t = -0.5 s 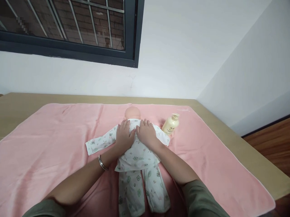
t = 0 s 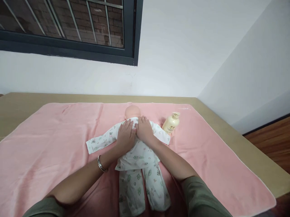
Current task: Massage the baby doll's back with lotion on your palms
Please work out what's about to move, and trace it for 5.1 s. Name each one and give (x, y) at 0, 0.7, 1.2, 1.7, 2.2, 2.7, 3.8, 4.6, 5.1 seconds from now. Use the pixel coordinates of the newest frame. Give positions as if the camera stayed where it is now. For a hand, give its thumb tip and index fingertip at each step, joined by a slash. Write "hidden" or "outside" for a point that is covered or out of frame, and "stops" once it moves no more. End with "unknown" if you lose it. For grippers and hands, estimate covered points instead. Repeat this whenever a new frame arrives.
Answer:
left hand: (133, 128)/(133, 121) (131, 126)/(133, 119) (132, 127)/(132, 120) (129, 128)/(128, 120) (129, 128)/(129, 121) (139, 108)/(144, 108) (147, 121)/(158, 126) unknown
right hand: (136, 124)/(139, 118) (136, 126)/(136, 119) (138, 126)/(137, 117) (133, 126)/(133, 118) (133, 128)/(131, 120) (148, 123)/(148, 111) (154, 115)/(156, 105) (129, 141)/(131, 118) (132, 130)/(132, 120)

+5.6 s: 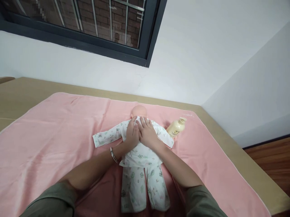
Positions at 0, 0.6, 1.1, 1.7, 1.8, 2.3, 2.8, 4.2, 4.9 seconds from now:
left hand: (136, 122)/(136, 116) (136, 122)/(138, 117) (138, 124)/(139, 118) (141, 128)/(142, 122) (141, 128)/(141, 121) (141, 128)/(141, 121) (144, 132)/(145, 124) (143, 129)/(142, 121) (144, 129)/(143, 123)
right hand: (138, 129)/(138, 120) (139, 132)/(137, 121) (139, 128)/(140, 119) (144, 124)/(143, 120) (145, 122)/(146, 120) (147, 120)/(148, 121) (147, 121)/(146, 117) (145, 125)/(144, 119) (147, 123)/(146, 117)

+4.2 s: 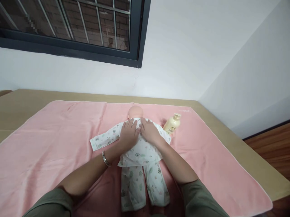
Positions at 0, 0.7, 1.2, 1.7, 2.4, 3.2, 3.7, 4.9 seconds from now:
left hand: (138, 128)/(137, 121) (139, 129)/(138, 123) (137, 127)/(136, 120) (134, 123)/(134, 118) (136, 125)/(136, 119) (134, 127)/(132, 120) (135, 127)/(132, 120) (137, 126)/(136, 119)
right hand: (140, 124)/(140, 119) (143, 123)/(142, 117) (140, 125)/(138, 118) (138, 132)/(136, 124) (140, 126)/(139, 123) (137, 126)/(138, 118) (138, 125)/(140, 118) unknown

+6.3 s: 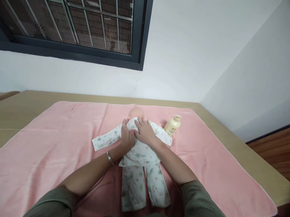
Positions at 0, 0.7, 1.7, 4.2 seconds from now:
left hand: (132, 129)/(125, 119) (136, 128)/(137, 123) (169, 117)/(169, 114) (122, 114)/(131, 110)
right hand: (134, 129)/(135, 119) (136, 133)/(135, 123) (185, 115)/(185, 110) (111, 150)/(119, 123)

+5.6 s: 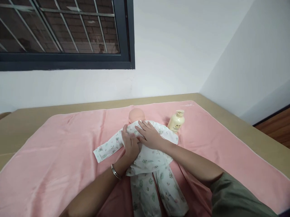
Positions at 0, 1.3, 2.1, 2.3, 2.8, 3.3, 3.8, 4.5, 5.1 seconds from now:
left hand: (132, 133)/(126, 125) (135, 134)/(133, 127) (137, 129)/(137, 123) (139, 136)/(139, 128) (140, 137)/(140, 128) (141, 128)/(139, 123) (141, 133)/(139, 125) (138, 130)/(138, 123) (137, 130)/(137, 124)
right hand: (137, 136)/(134, 127) (147, 130)/(144, 125) (144, 133)/(141, 125) (141, 125)/(142, 118) (142, 128)/(142, 121) (147, 124)/(143, 120) (143, 123)/(143, 118) (143, 131)/(141, 124) (144, 133)/(141, 130)

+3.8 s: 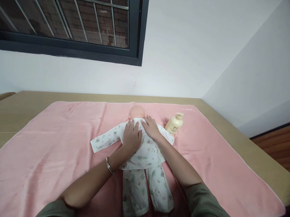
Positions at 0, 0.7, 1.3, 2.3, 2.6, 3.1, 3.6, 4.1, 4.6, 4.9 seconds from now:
right hand: (142, 120)/(143, 116) (142, 128)/(141, 122) (142, 131)/(139, 127) (142, 122)/(143, 117) (142, 130)/(139, 127) (141, 126)/(141, 119) (144, 120)/(145, 115) (144, 120)/(142, 118) (142, 125)/(141, 119) (146, 123)/(146, 118)

